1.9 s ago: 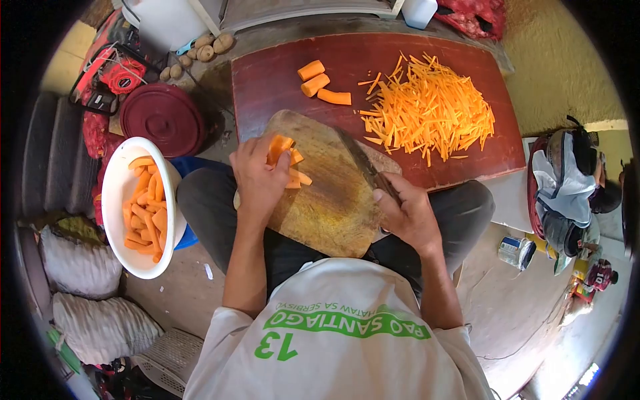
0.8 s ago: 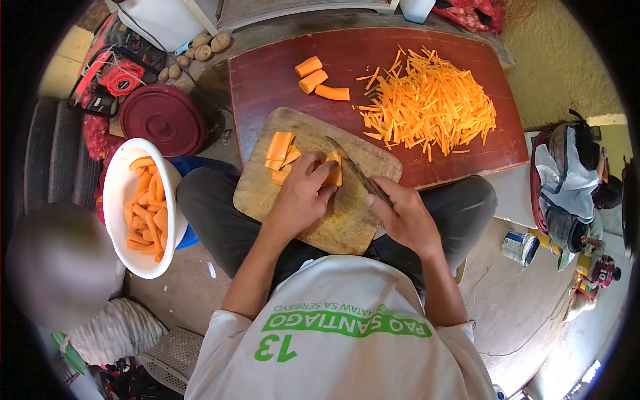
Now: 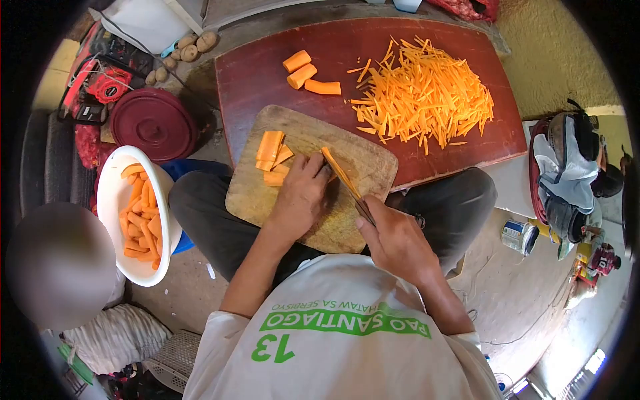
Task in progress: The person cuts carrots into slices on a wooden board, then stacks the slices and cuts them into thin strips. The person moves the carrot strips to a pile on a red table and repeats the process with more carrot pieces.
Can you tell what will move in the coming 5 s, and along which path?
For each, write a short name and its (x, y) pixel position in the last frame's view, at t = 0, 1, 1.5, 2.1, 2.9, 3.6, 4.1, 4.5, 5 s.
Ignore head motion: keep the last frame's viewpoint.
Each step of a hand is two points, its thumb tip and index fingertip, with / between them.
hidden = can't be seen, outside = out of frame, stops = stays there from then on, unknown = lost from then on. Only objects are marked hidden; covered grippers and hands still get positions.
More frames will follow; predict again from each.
kitchen knife: (351, 187) (331, 170) (335, 178) (327, 174) (326, 177) (327, 177) (353, 195) (343, 201) (359, 151)
stack of carrot slices: (331, 168) (331, 164) (334, 166) (334, 164) (332, 166) (331, 163) (342, 166) (344, 163) hidden
left hand: (323, 191)/(331, 169) (317, 191)/(325, 170) (314, 194)/(322, 172) (314, 190)/(319, 172) (314, 189)/(315, 174) (312, 189)/(314, 177) (332, 174)/(333, 165) (335, 150)/(333, 139) (287, 157)/(283, 150)
right hand: (359, 220)/(366, 208) (340, 201)/(347, 187) (344, 209)/(352, 198) (338, 204)/(347, 187) (339, 209)/(344, 200) (344, 208)/(348, 194) (361, 219)/(360, 200) (360, 231)/(358, 208) (377, 169)/(378, 164)

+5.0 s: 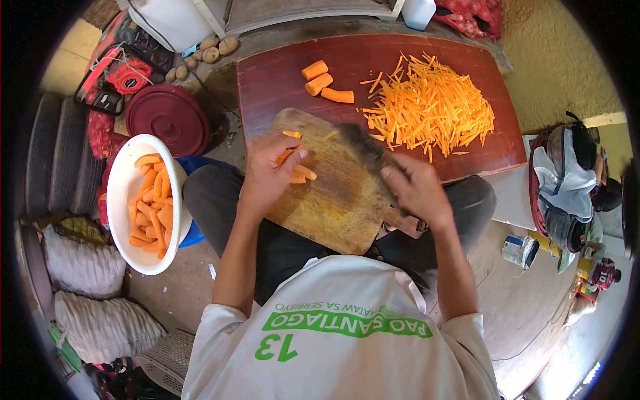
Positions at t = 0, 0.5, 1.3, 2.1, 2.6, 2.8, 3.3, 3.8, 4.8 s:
kitchen knife: (370, 153) (359, 155) (376, 176) (364, 161) (375, 165) (370, 164) (364, 174) (355, 162) (337, 151)
stack of carrot slices: (287, 147) (299, 150) (287, 145) (291, 141) (342, 147) (344, 155) (341, 152) (343, 156) (338, 153)
left hand: (303, 154)/(300, 148) (317, 148)/(314, 140) (367, 128)/(367, 112) (296, 150)/(290, 128) (348, 154)/(342, 132) (345, 166)/(342, 144) (335, 172)/(341, 153) (333, 174)/(337, 159) (322, 175)/(332, 155)
right hand: (386, 169)/(387, 166) (377, 171)/(373, 176) (392, 206)/(392, 188) (376, 189)/(378, 174) (386, 197)/(386, 187) (380, 192)/(381, 183) (374, 204)/(378, 180) (364, 189)/(366, 166) (347, 180)/(350, 164)

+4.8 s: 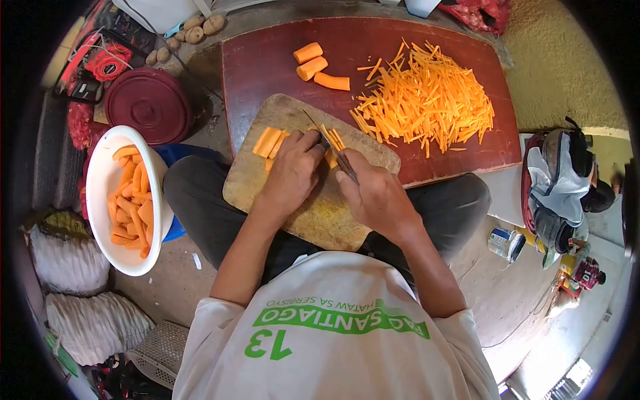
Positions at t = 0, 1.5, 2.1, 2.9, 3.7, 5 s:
kitchen knife: (331, 146) (343, 161) (337, 154) (333, 155) stops
right hand: (342, 178)/(345, 160) (354, 191)/(357, 178) (347, 182)/(353, 171) (347, 185)/(351, 169) (346, 181)/(350, 172) (347, 187)/(351, 177)

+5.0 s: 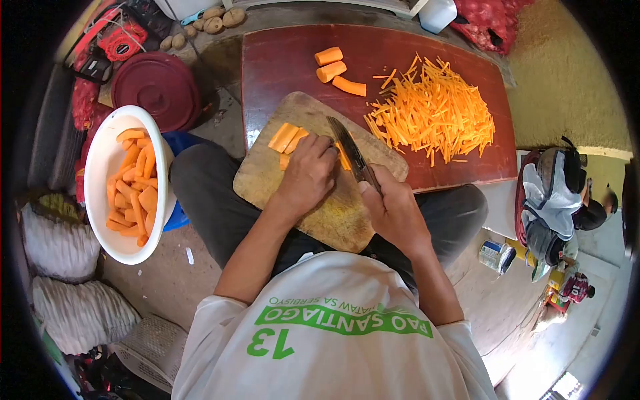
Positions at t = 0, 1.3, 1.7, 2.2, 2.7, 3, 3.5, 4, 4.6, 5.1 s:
kitchen knife: (351, 152) (350, 156) (347, 146) (359, 174) (418, 129) (425, 161) (418, 176) (399, 182) (390, 172) (382, 165)
stack of carrot slices: (342, 156) (348, 154) (350, 151) (356, 142) (396, 127) hidden hidden hidden hidden hidden
stack of carrot slices: (288, 138) (288, 138) (288, 138) (288, 138) (288, 138) (288, 138) (288, 138) (288, 138) (290, 135) (343, 145)
left hand: (330, 168)/(334, 156) (330, 172)/(336, 158) (330, 169)/(335, 158) (321, 138)/(323, 129) (354, 151)/(358, 137) (407, 144)/(419, 113) (412, 152)/(416, 124) (404, 148)/(406, 126) (291, 149)/(286, 126) (343, 158)/(348, 142)
right hand: (363, 186)/(366, 177) (361, 185)/(364, 180) (361, 173)/(364, 163) (376, 189)/(373, 186) (424, 168)/(433, 151) (426, 191)/(430, 165) (420, 203)/(423, 182) (402, 207)/(402, 186) (396, 210)/(406, 177) (386, 212)/(394, 174)

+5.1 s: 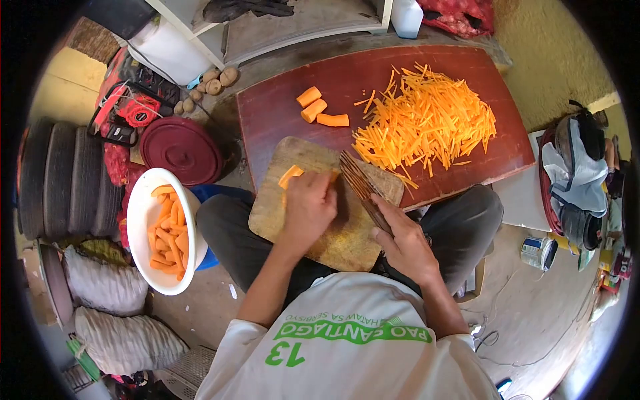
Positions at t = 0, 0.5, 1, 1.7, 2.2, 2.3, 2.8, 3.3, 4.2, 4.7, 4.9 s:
kitchen knife: (364, 189) (376, 208) (365, 206) (358, 204) (344, 189) (350, 195) (351, 200) (344, 193) (337, 188) (341, 193) (336, 187)
stack of carrot slices: (331, 177) (349, 191) (347, 183) (347, 182) (345, 179) (346, 181) (347, 185) (347, 186) (345, 183) (347, 186) (345, 180)
left hand: (331, 189)/(331, 174) (343, 209)/(345, 190) (341, 209)/(343, 192) (338, 209)/(345, 193) (336, 205)/(342, 191) (336, 205)/(341, 191) (332, 207)/(336, 194) (331, 208)/(333, 196) stops
right hand: (377, 232)/(377, 195) (377, 231)/(382, 200) (377, 244)/(380, 211) (367, 234)/(368, 206) (356, 222)/(357, 193) (360, 226)/(362, 197) (363, 234)/(365, 207) (354, 225)/(356, 196) (348, 217)/(349, 192) (350, 222)/(351, 197) (346, 217)/(347, 192)

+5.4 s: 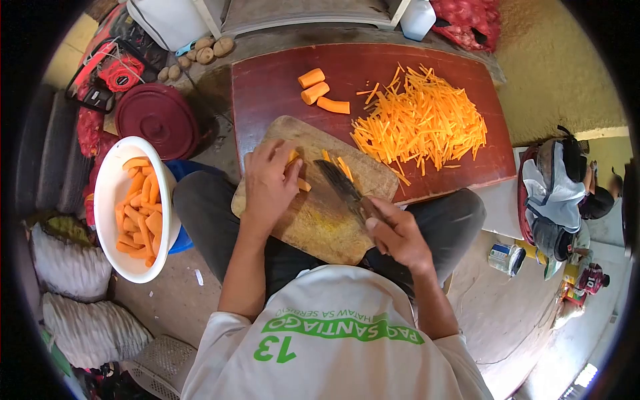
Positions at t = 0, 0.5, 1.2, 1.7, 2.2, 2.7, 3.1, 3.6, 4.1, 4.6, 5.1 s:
kitchen knife: (344, 190) (366, 171) (361, 175) (358, 186) (350, 174) (345, 168) (346, 173) (352, 183) (344, 173) (338, 162) (339, 167)
thick carrot slice: (290, 158) (300, 162) (337, 167) (338, 168) (339, 166) (338, 170) stops
left hand: (295, 162)/(293, 144) (308, 165)/(303, 142) (316, 196)/(320, 176) (330, 191)/(337, 172) (329, 192)/(339, 173) (325, 188)/(335, 171) (323, 186)/(336, 165) (320, 191)/(332, 168) stops
right hand: (368, 222)/(361, 202) (376, 203)/(376, 179) (369, 203)/(371, 177) (366, 220)/(369, 191) (356, 207)/(357, 182) (352, 200)/(352, 177) (355, 204)/(355, 179) (361, 212)/(360, 189) (352, 204)/(351, 181) (352, 195)/(350, 173) (350, 197)/(348, 177)

